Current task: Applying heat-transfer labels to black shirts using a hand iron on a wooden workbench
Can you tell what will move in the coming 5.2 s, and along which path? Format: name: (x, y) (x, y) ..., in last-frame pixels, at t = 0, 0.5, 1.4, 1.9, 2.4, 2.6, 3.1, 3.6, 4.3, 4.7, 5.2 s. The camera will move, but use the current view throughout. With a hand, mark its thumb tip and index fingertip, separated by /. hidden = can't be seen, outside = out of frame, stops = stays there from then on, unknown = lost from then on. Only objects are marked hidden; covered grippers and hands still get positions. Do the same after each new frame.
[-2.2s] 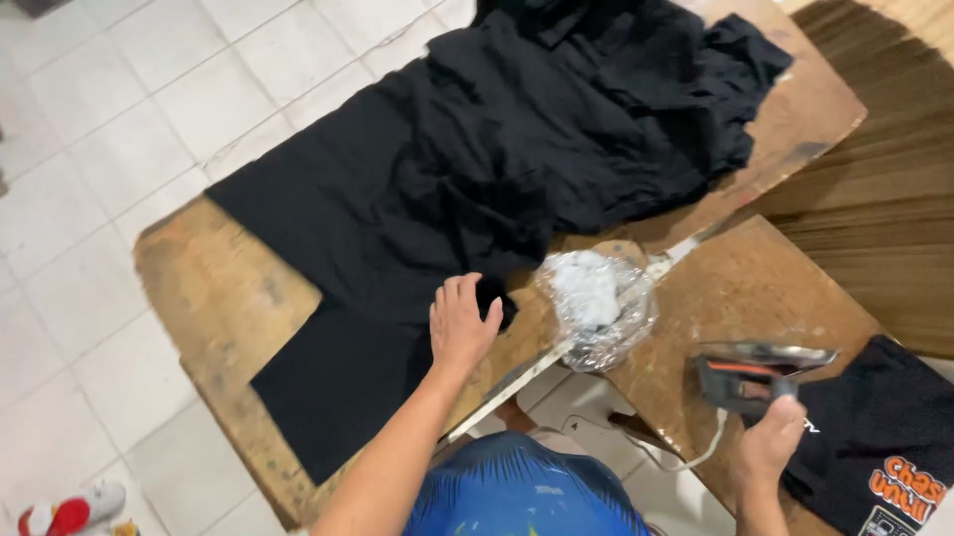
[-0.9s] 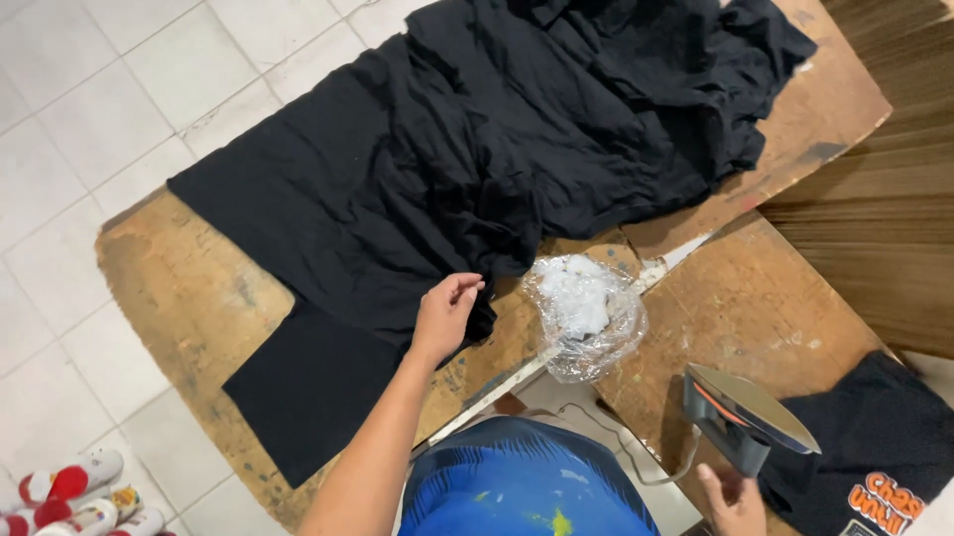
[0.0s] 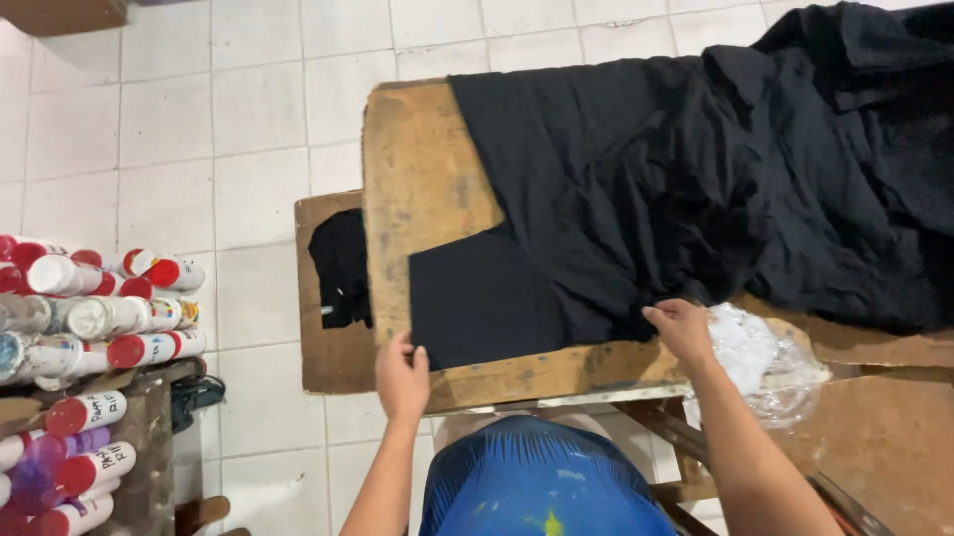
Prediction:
black T-shirt: (596, 216) (586, 205) (714, 63) outside (725, 14) (722, 146) (665, 182) (651, 188) (617, 188) (605, 184) (628, 188)
left hand: (421, 350)/(407, 335) (427, 344)/(415, 337) (491, 99)/(507, 55) outside (460, 66)/(486, 55) (401, 255)/(424, 236) (425, 306)/(420, 301) (432, 312)/(415, 308) (441, 324)/(433, 305) (428, 328)/(428, 315) (434, 317)/(434, 323)

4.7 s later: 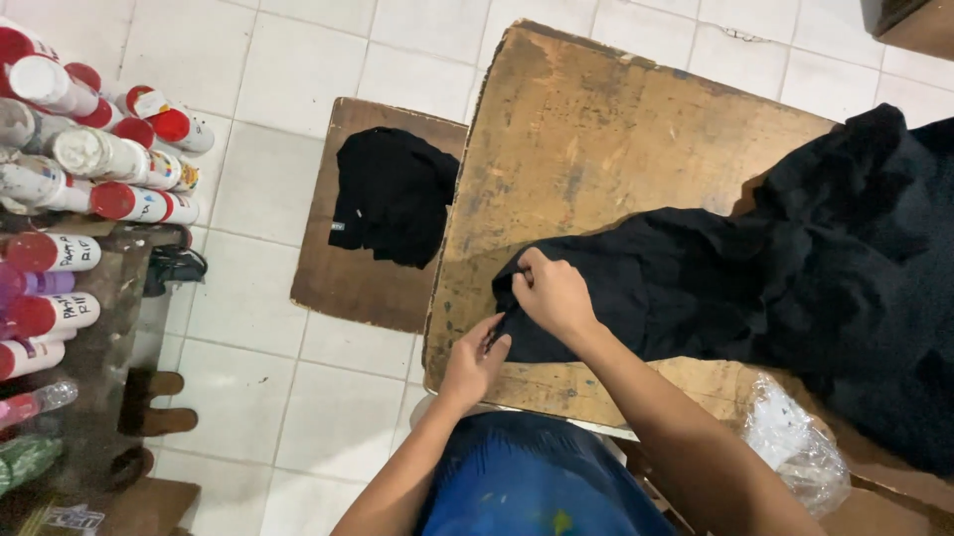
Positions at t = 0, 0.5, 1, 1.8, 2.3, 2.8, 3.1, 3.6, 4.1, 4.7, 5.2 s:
black T-shirt: (768, 261) (761, 260) (769, 257) (773, 265) (791, 267) (774, 264) (763, 271) (760, 274) (762, 265) (783, 269) (769, 270)
left hand: (507, 334)/(503, 315) (497, 311)/(492, 315) (490, 316)/(485, 323) (543, 262)/(538, 235) (535, 258)/(531, 236) (513, 338)/(510, 335) (505, 356)/(519, 341) (497, 333)/(508, 325) (524, 312)/(517, 320) (527, 327)/(516, 303) (509, 332)/(510, 296)
right hand: (520, 287)/(523, 272) (628, 242)/(631, 233) (638, 253)/(639, 223) (616, 338)/(613, 316) (594, 358)/(601, 315) (535, 340)/(545, 314) (539, 317)/(540, 315) (528, 329)/(538, 319) (536, 334)/(539, 333) (584, 347)/(586, 315) (746, 288)/(778, 280)

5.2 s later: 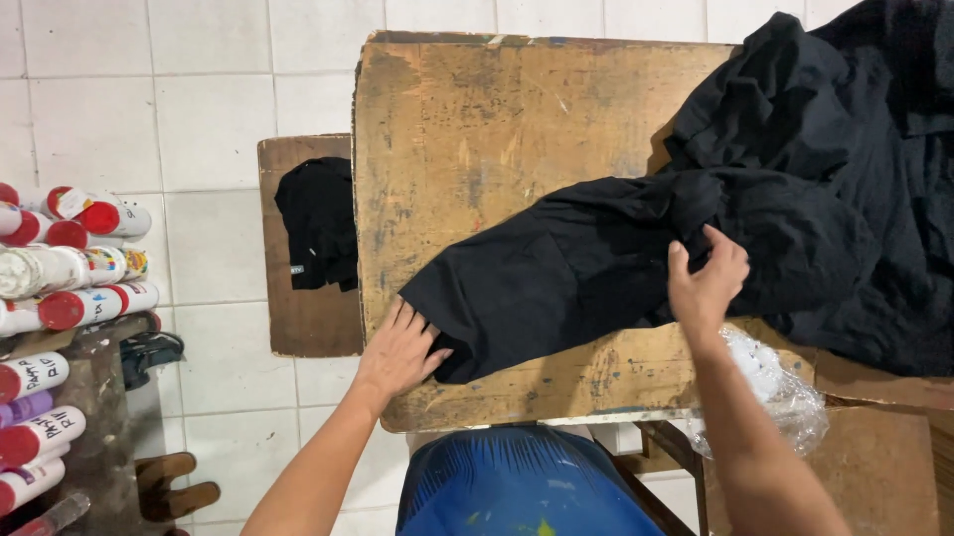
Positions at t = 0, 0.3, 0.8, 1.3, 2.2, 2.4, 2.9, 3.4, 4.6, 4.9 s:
left hand: (449, 353)/(442, 317) (438, 351)/(430, 315) (438, 348)/(430, 313) (443, 348)/(429, 307) (419, 348)/(416, 349) (417, 331)/(405, 326) (401, 317)/(394, 290) (474, 354)/(463, 304) (425, 311)/(415, 273) (390, 296)/(383, 263)
right hand: (672, 250)/(702, 233) (695, 226)/(704, 229) (707, 214)/(717, 214) (515, 361)/(514, 350) (534, 209)/(544, 207) (538, 236)/(535, 209) (519, 346)/(510, 305) (490, 349)/(480, 305) (473, 354)/(477, 297) (440, 369)/(436, 314)

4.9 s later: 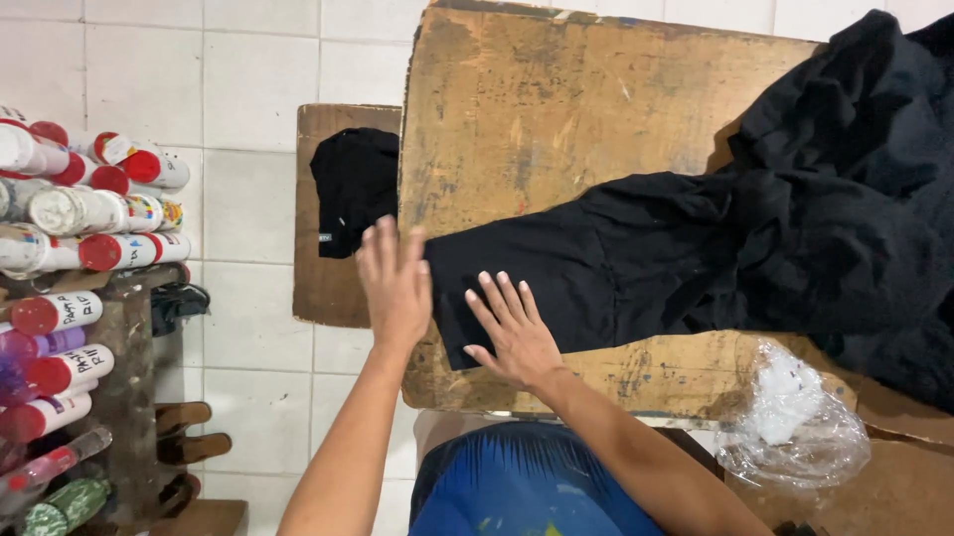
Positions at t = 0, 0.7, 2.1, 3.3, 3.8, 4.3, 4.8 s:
left hand: (428, 267)/(425, 233) (447, 359)/(428, 327) (500, 380)/(497, 335) (393, 369)/(348, 337) (437, 437)/(424, 428) (450, 444)/(435, 428) (445, 444)/(434, 433)
right hand: (469, 348)/(471, 291) (454, 354)/(454, 297) (505, 390)/(513, 322) (603, 522)/(609, 513) (741, 500)/(731, 498) (778, 448)/(797, 446) (807, 475)/(811, 463)

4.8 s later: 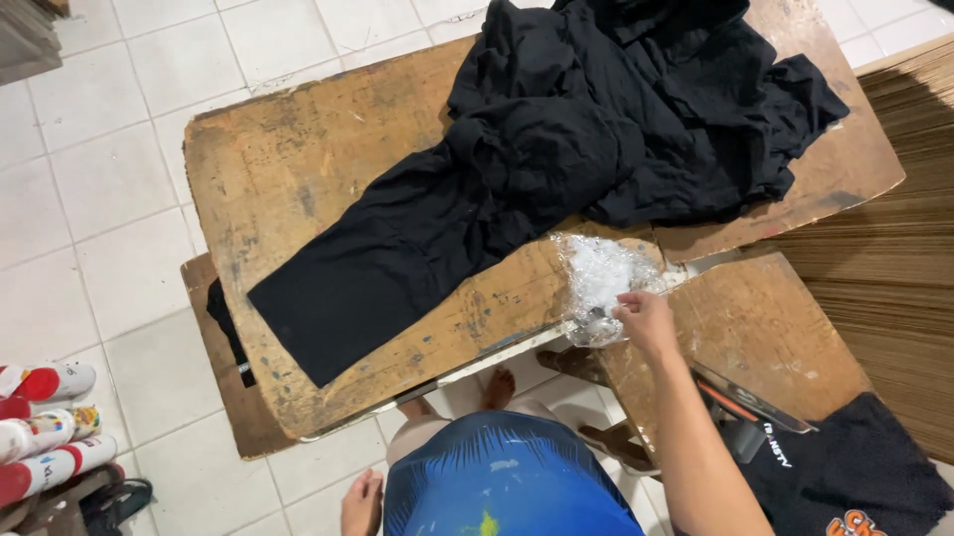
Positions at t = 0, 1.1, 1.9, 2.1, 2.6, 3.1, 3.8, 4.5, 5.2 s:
small heat-transfer label strip: (619, 310) (338, 355) (318, 310) (323, 309) (323, 308) (323, 304) (316, 310) stops
left hand: (375, 473)/(368, 472) (343, 356)/(337, 345) (319, 339)/(279, 308) (325, 333)/(286, 301) (320, 337)/(284, 299) (320, 340)/(286, 300) stops
right hand: (612, 310)/(617, 301) (346, 368)/(347, 354) (330, 317)/(334, 314) (333, 317)/(337, 313) (333, 319)/(338, 314) (336, 310)/(338, 307) (329, 317)/(331, 315) stops

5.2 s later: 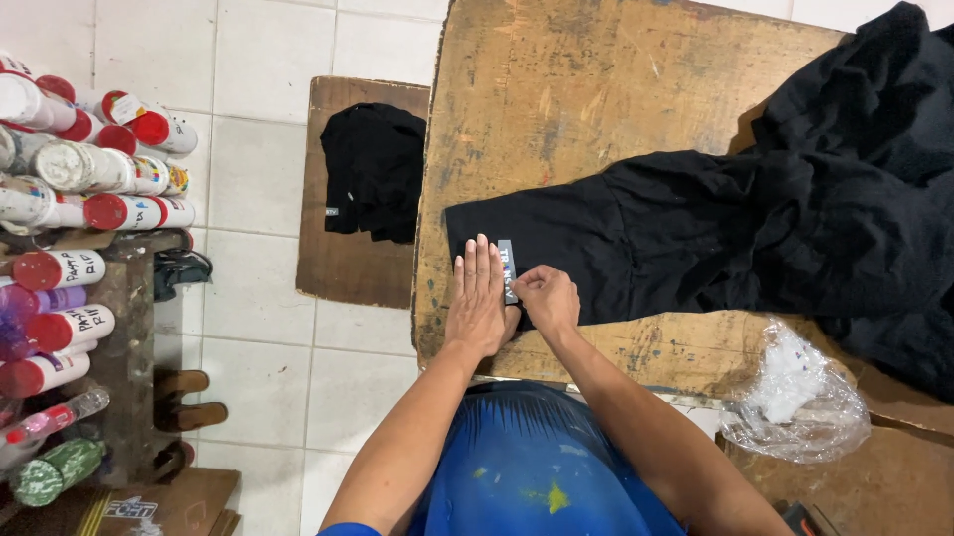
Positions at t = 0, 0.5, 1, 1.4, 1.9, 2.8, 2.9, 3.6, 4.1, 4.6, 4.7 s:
left hand: (511, 311)/(494, 249) (471, 343)/(466, 307) (498, 325)/(508, 284) (499, 327)/(509, 283) (480, 350)/(467, 302) (417, 381)/(399, 344) (415, 381)/(398, 345) (416, 366)/(410, 336) (432, 339)/(431, 313) (473, 313)/(488, 283) (477, 313)/(496, 282)
right hand: (519, 287)/(519, 289) (521, 289)/(520, 290) (528, 282)/(527, 282) (517, 289)/(514, 257) stops

